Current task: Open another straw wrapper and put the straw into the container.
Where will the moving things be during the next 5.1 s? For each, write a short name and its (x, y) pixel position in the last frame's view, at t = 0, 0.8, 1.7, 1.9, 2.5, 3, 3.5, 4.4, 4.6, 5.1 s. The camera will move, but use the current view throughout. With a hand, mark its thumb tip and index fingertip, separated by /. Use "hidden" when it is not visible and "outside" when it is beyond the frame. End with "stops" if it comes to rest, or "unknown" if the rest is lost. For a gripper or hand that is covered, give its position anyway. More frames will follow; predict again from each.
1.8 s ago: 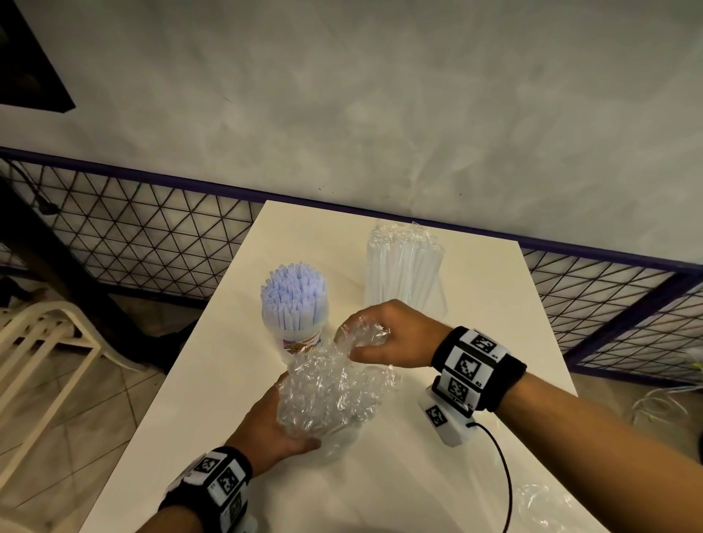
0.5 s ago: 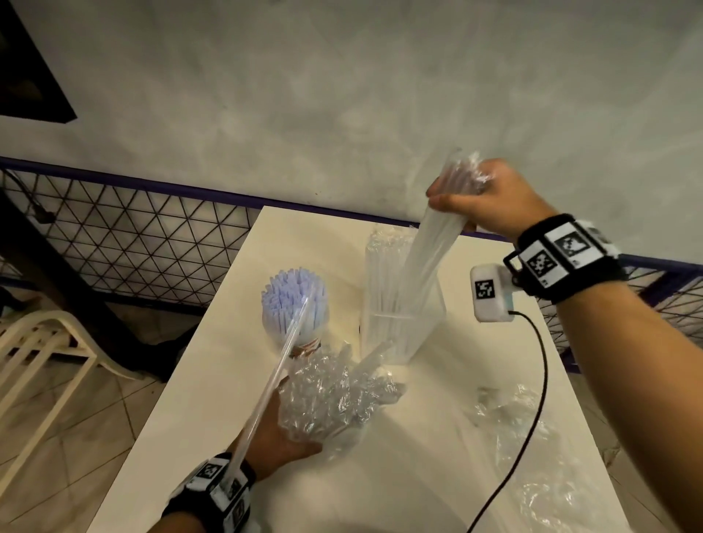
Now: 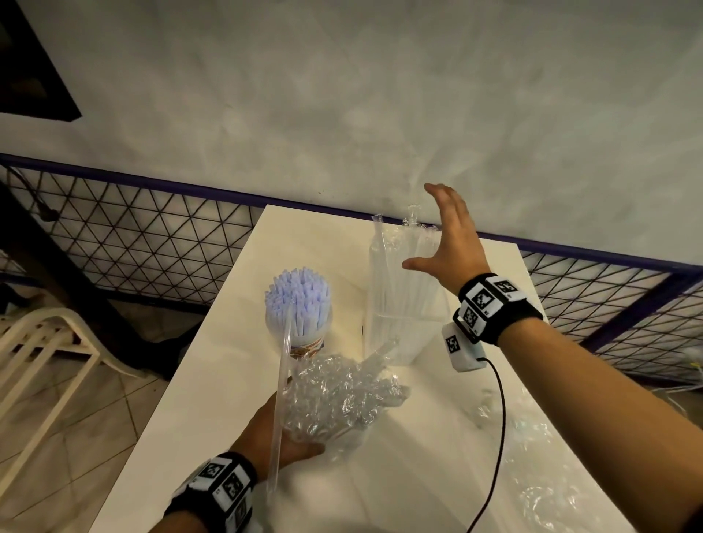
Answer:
large bundle of clear wrapped straws in a plastic bag: (337, 399) (338, 398) (345, 400) (345, 400) (333, 396) (315, 397) (313, 397) (316, 394) stops
single clear wrapped straw: (280, 401) (280, 403) (290, 314) (360, 226) hidden hidden hidden hidden hidden hidden
handful of clear wrapped straws: hidden hidden hidden hidden hidden (378, 357) (384, 346) (482, 197) (448, 235) (426, 274)
left hand: (327, 454)/(310, 393) (325, 452)/(308, 391) (325, 448)/(303, 377) (326, 454)/(311, 386) (320, 448)/(303, 400) (320, 441)/(296, 432) (314, 437)/(289, 437) (319, 438)/(288, 439) (322, 434)/(293, 435) (317, 435)/(297, 419)
right hand: (402, 264)/(430, 189) (389, 266)/(393, 237) (295, 266)/(287, 259) (367, 208)/(381, 117) (378, 423)/(354, 343) (356, 372)/(361, 351) (375, 344)/(380, 330) (477, 139)/(497, 144) (447, 175)/(461, 175) (417, 241)/(446, 200)

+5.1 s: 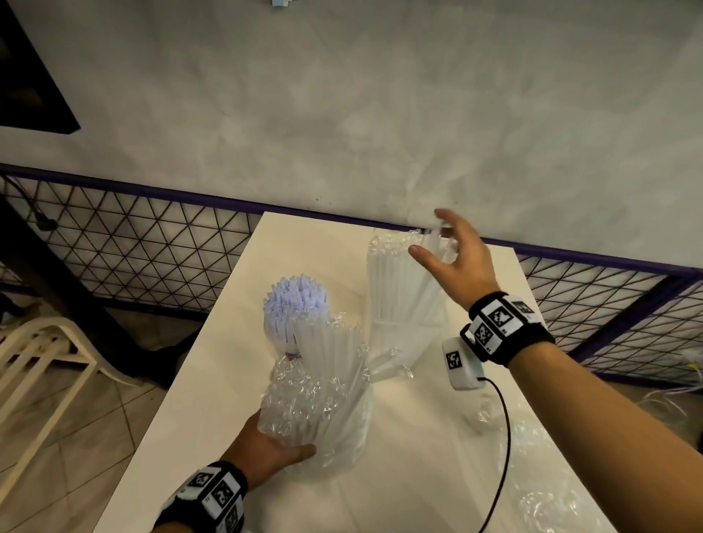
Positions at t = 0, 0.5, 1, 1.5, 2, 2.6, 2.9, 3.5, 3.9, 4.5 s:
left hand: (316, 442)/(296, 427) (319, 446)/(301, 413) (320, 446)/(297, 400) (319, 452)/(299, 403) (320, 450)/(298, 403) (318, 454)/(302, 412) (320, 463)/(303, 399) (327, 450)/(299, 437) (315, 442)/(273, 454) (315, 449)/(299, 441)
right hand: (413, 248)/(442, 207) (387, 280)/(404, 229) (371, 255)/(371, 244) (369, 255)/(370, 228) (395, 297)/(396, 229) (380, 272)/(383, 235) (315, 325)/(303, 290) (315, 377)/(298, 357) (383, 338)/(356, 333) (347, 407)/(346, 377)

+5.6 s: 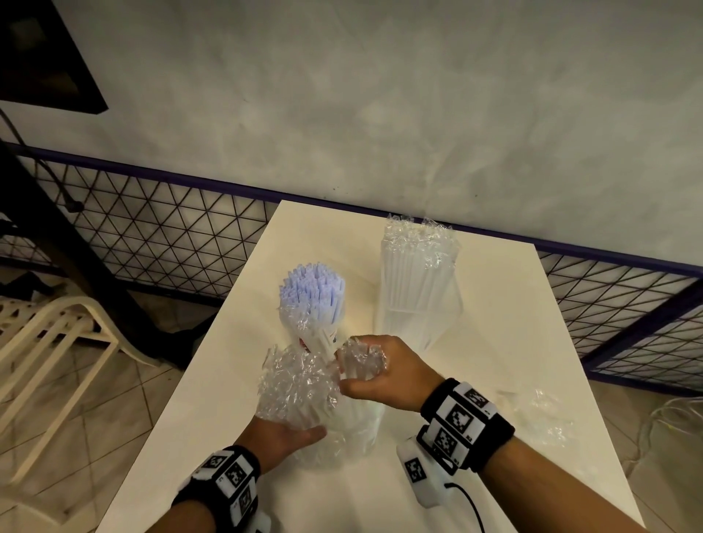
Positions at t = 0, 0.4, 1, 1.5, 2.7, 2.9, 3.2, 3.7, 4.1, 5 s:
large bundle of clear wrapped straws in a plastic bag: (311, 393) (313, 392) (315, 391) (315, 389) (317, 391) (316, 398) (321, 394) (329, 388) (339, 381) (327, 376)
handful of clear wrapped straws: (360, 368) (376, 342) (461, 217) (419, 266) hidden hidden hidden hidden hidden hidden
left hand: (328, 430)/(308, 439) (331, 430)/(307, 437) (329, 434)/(313, 431) (327, 430)/(310, 432) (331, 428)/(316, 423) (332, 446)/(313, 409) unknown
right hand: (339, 383)/(340, 369) (356, 342)/(357, 328) (450, 191)/(462, 175) (398, 250)/(433, 204) (401, 257)/(407, 228) (372, 266)/(355, 263) (391, 340)/(363, 331) (354, 389)/(347, 363) (392, 392)/(376, 360) (347, 414)/(341, 333)

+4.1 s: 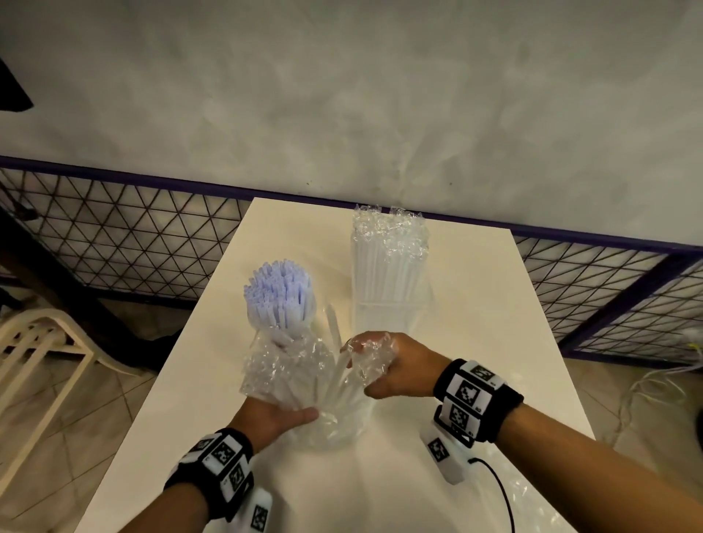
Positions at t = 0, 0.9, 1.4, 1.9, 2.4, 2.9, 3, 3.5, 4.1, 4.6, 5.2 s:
large bundle of clear wrapped straws in a plastic bag: (311, 379) (296, 376) (305, 374) (296, 382) (292, 382) (290, 388) (289, 386) (279, 383) (280, 377) stops
handful of clear wrapped straws: hidden hidden hidden hidden hidden (343, 367) (345, 363) (349, 351) (423, 195) (373, 249) hidden
left hand: (318, 420)/(300, 405) (324, 430)/(309, 373) (311, 417)/(298, 356) (297, 429)/(295, 367) (297, 420)/(294, 382) (303, 422)/(297, 395) (304, 421)/(297, 394) (300, 411)/(289, 387) (299, 408)/(294, 388) (302, 407)/(289, 389) (300, 412)/(291, 394)
right hand: (364, 387)/(347, 355) (318, 413)/(309, 331) (308, 408)/(310, 355) (292, 415)/(298, 372) (307, 408)/(310, 384) (319, 385)/(327, 379) (319, 381)/(330, 377) (324, 361)/(329, 357) (390, 200)/(401, 186) (346, 238)/(377, 161) (349, 266)/(359, 232)

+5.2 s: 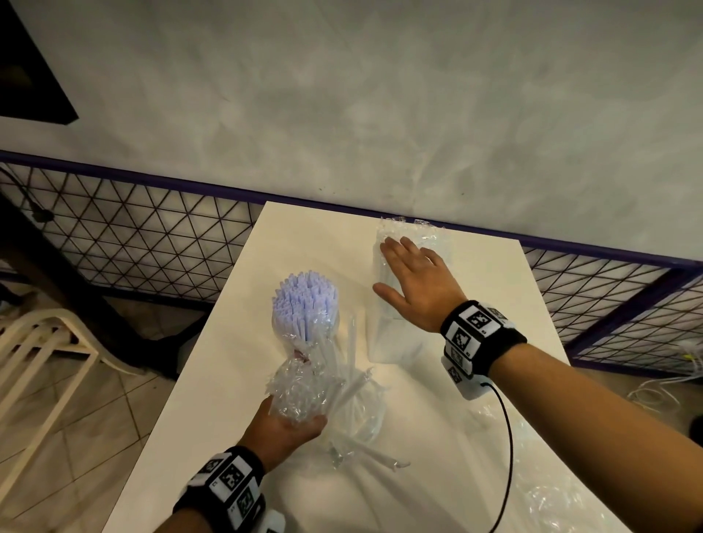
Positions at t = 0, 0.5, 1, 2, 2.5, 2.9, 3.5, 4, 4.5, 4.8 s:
large bundle of clear wrapped straws in a plastic bag: (306, 389) (308, 393) (313, 403) (308, 405) (304, 403) (303, 402) (304, 400) (301, 398) (300, 391) (313, 395)
handful of clear wrapped straws: hidden hidden hidden (358, 376) (440, 269) (423, 253) hidden hidden hidden hidden
left hand: (328, 425)/(314, 404) (331, 427)/(319, 409) (332, 440)/(328, 405) (329, 436)/(324, 410) (329, 436)/(323, 403) (329, 433)/(327, 409) (327, 432)/(317, 402) (328, 430)/(321, 402) (328, 424)/(318, 400) (336, 427)/(323, 407)
right hand: (377, 280)/(385, 245) (367, 296)/(352, 275) (365, 396)/(349, 340) (334, 405)/(339, 386) (402, 276)/(407, 263) (395, 259)/(412, 235) (379, 287)/(382, 247) (411, 276)/(401, 250) (387, 480)/(372, 388) (310, 463)/(344, 360)

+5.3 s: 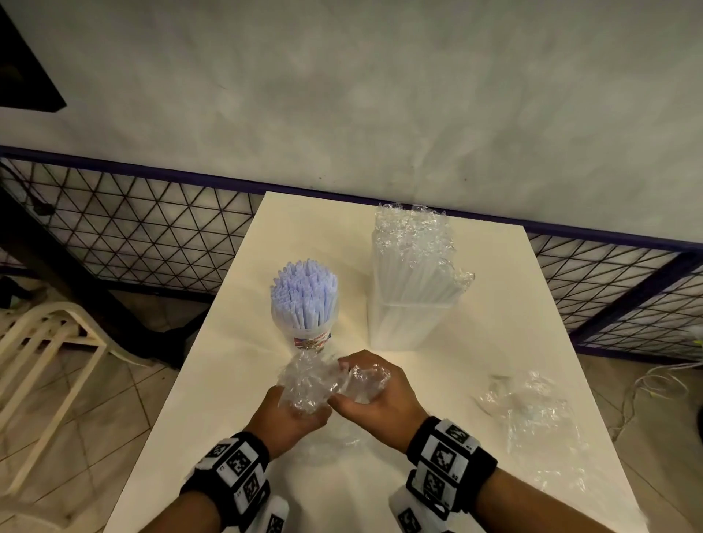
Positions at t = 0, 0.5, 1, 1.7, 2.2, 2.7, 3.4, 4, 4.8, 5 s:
handful of clear wrapped straws: (362, 385) (370, 372) (368, 364) (459, 202) (446, 214) (430, 248) hidden hidden hidden hidden
left hand: (336, 411)/(330, 395) (333, 408)/(320, 406) (335, 406)/(318, 394) (329, 407)/(307, 393) (330, 408)/(315, 403) (333, 407)/(314, 399) (331, 410)/(313, 398) (331, 413)/(306, 392) (331, 402)/(328, 390) (332, 401)/(334, 383)
right hand: (333, 395)/(339, 373) (353, 378)/(354, 367) (345, 362)/(349, 356) (442, 184)/(444, 165) (427, 197)/(428, 179) (401, 234)/(444, 177) (379, 261)/(392, 227) (378, 271)/(386, 234) (338, 384)/(339, 373) (342, 402)/(347, 391)

